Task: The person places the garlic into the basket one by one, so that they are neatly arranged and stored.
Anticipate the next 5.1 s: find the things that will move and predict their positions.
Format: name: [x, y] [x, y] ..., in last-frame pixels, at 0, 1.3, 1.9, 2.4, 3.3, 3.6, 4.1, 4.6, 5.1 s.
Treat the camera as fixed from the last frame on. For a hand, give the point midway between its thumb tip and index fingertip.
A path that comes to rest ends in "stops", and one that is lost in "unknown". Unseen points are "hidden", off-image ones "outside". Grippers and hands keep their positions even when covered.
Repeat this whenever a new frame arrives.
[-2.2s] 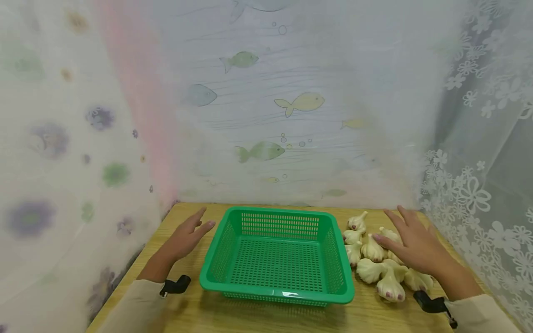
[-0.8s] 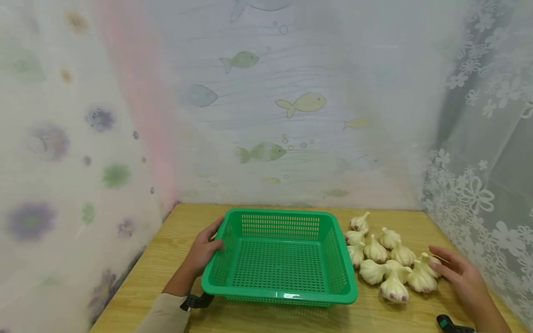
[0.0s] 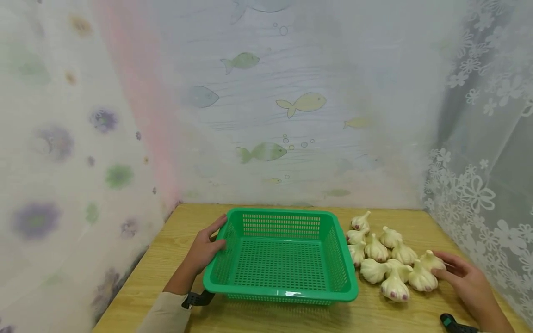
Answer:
white garlic bulb: [432, 264] [430, 233] [401, 217] [364, 208] [308, 210] [294, 211] [277, 222] [268, 230] [257, 234]
right hand: [426, 256] [435, 234] [406, 218] [367, 208] [308, 209] [294, 210] [276, 222] [267, 228] [256, 231]

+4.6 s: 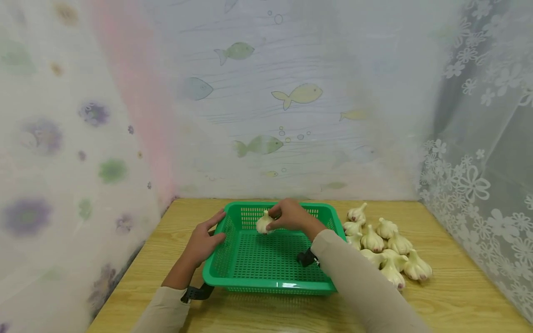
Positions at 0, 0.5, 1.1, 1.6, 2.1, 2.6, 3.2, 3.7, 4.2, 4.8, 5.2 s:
white garlic bulb: [265, 224] [254, 228] [248, 232] [249, 231] [244, 233] stops
right hand: [264, 222] [253, 225] [248, 228] [248, 232] [251, 226] [253, 216] [272, 207] [306, 205] [349, 206] [389, 220] [399, 232]

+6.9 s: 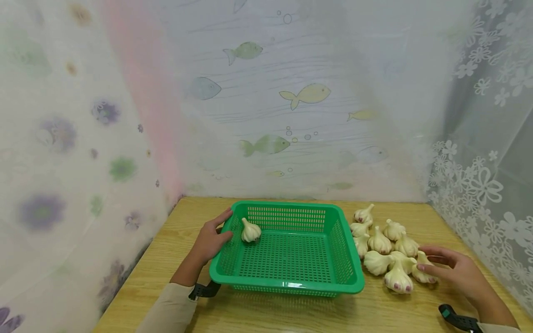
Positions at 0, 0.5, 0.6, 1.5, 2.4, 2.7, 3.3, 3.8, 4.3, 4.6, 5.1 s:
white garlic bulb: [425, 271] [425, 271] [425, 271] [427, 271] [428, 256] [428, 244] [407, 226] [384, 214] [357, 202] [341, 202] [322, 208]
right hand: [416, 256] [417, 258] [417, 258] [419, 258] [423, 243] [421, 232] [401, 214] [380, 202] [352, 201] [336, 202] [316, 207]

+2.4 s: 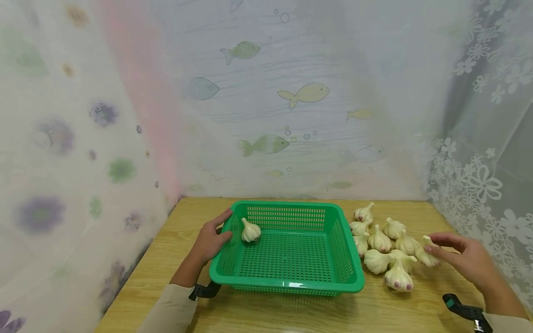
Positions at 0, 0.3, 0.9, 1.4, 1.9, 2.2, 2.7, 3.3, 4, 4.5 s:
white garlic bulb: [428, 254] [428, 242] [406, 224] [383, 213] [356, 201] [340, 201] [321, 207] [299, 206] [280, 209] [277, 220]
right hand: [423, 242] [421, 230] [401, 212] [380, 201] [352, 200] [336, 201] [316, 206] [294, 206] [276, 211] [276, 218]

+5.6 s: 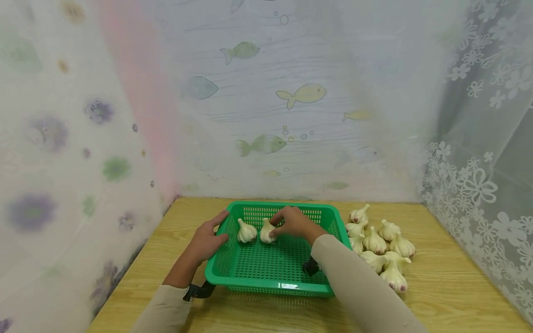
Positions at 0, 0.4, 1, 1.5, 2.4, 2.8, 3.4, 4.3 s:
right hand: [266, 230] [265, 230] [265, 229] [270, 224] [291, 208] [306, 207] [343, 215] [393, 233]

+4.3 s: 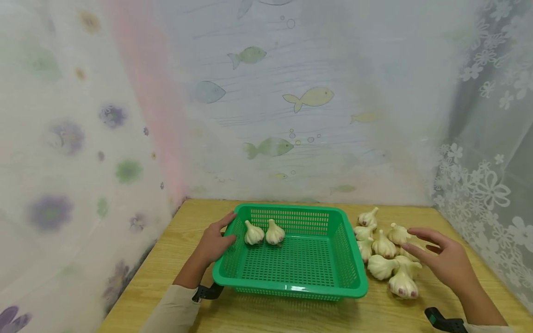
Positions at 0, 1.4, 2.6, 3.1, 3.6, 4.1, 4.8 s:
right hand: [403, 236] [423, 256] [422, 259] stops

